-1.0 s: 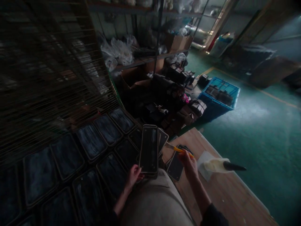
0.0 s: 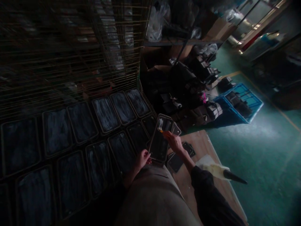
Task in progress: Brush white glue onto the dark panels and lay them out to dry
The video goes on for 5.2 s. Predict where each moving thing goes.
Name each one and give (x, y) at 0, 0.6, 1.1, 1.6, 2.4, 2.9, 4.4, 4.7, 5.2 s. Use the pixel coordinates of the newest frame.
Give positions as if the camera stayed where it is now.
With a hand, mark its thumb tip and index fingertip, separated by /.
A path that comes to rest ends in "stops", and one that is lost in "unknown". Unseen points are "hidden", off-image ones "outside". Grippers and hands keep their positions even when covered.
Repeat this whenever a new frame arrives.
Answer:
yellow-handled glue brush: (164, 132) (168, 142) (167, 131) (170, 124) (167, 163) (173, 149) (176, 135) (170, 131) (176, 124)
dark rectangular panel with tan edging: (160, 140) (161, 138) (162, 138) (163, 137) (162, 138) (162, 138) (167, 136) (169, 135) (169, 134)
right hand: (165, 135)/(163, 134) (172, 142)/(170, 141) (170, 135)/(168, 134) (172, 128)/(169, 126) (170, 164)/(167, 163) (177, 151)/(175, 149) (180, 140)/(178, 137) (174, 136)/(171, 134) (180, 129)/(178, 126)

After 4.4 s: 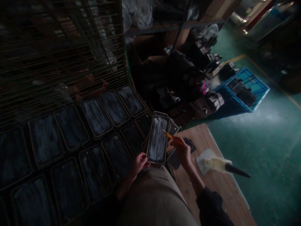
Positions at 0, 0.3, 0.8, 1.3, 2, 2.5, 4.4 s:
yellow-handled glue brush: (170, 136) (164, 132) (170, 122) (183, 129) (173, 133) (173, 134) (178, 156)
dark rectangular panel with tan edging: (158, 139) (158, 140) (157, 140) (159, 139) (139, 99) (132, 99) (131, 99)
left hand: (150, 157)/(147, 157) (151, 156)/(148, 155) (150, 155)/(147, 154) (150, 153)/(150, 147) (135, 110)/(132, 105) (135, 109)/(134, 109) (153, 155)/(148, 153)
right hand: (175, 141)/(173, 138) (169, 137)/(166, 135) (175, 128)/(173, 125) (179, 138)/(177, 132) (166, 144)/(164, 138) (168, 144)/(164, 138) (180, 168)/(176, 162)

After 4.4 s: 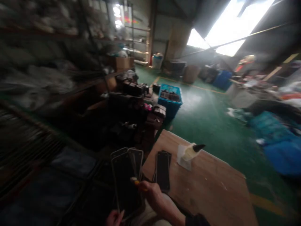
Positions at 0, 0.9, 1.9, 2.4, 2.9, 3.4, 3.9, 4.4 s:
yellow-handled glue brush: (137, 183) (113, 170) (121, 210) (129, 183) (120, 171) (128, 170) (125, 164) (120, 160)
dark rectangular panel with tan edging: (126, 185) (124, 183) (123, 180) stops
left hand: (126, 203)/(120, 207) (121, 207)/(118, 213) (120, 211)/(120, 211) stops
right hand: (143, 192)/(138, 190) (116, 175)/(114, 175) (128, 213)/(124, 216) (134, 183)/(131, 182) (124, 176)/(121, 177) (132, 170)/(130, 170) (129, 168)/(127, 169) (125, 163)/(121, 163)

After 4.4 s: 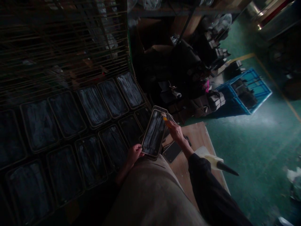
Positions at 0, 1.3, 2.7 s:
yellow-handled glue brush: (166, 119) (161, 141) (160, 124)
right hand: (168, 125)/(165, 123) (166, 149)/(162, 147) (164, 127)/(161, 123)

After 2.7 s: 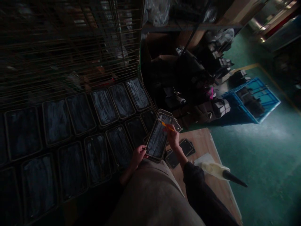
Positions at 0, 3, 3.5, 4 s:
yellow-handled glue brush: (165, 125) (170, 140) (191, 153) (221, 186)
right hand: (169, 128)/(166, 125) (162, 149)/(166, 144) (186, 161)/(183, 153) (227, 187)/(220, 183)

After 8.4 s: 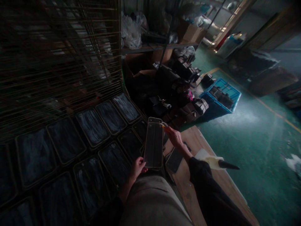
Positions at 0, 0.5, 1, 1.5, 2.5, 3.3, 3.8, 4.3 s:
yellow-handled glue brush: (164, 126) (163, 130) (162, 135) (161, 139) (155, 149) (150, 152) (162, 159) (164, 143)

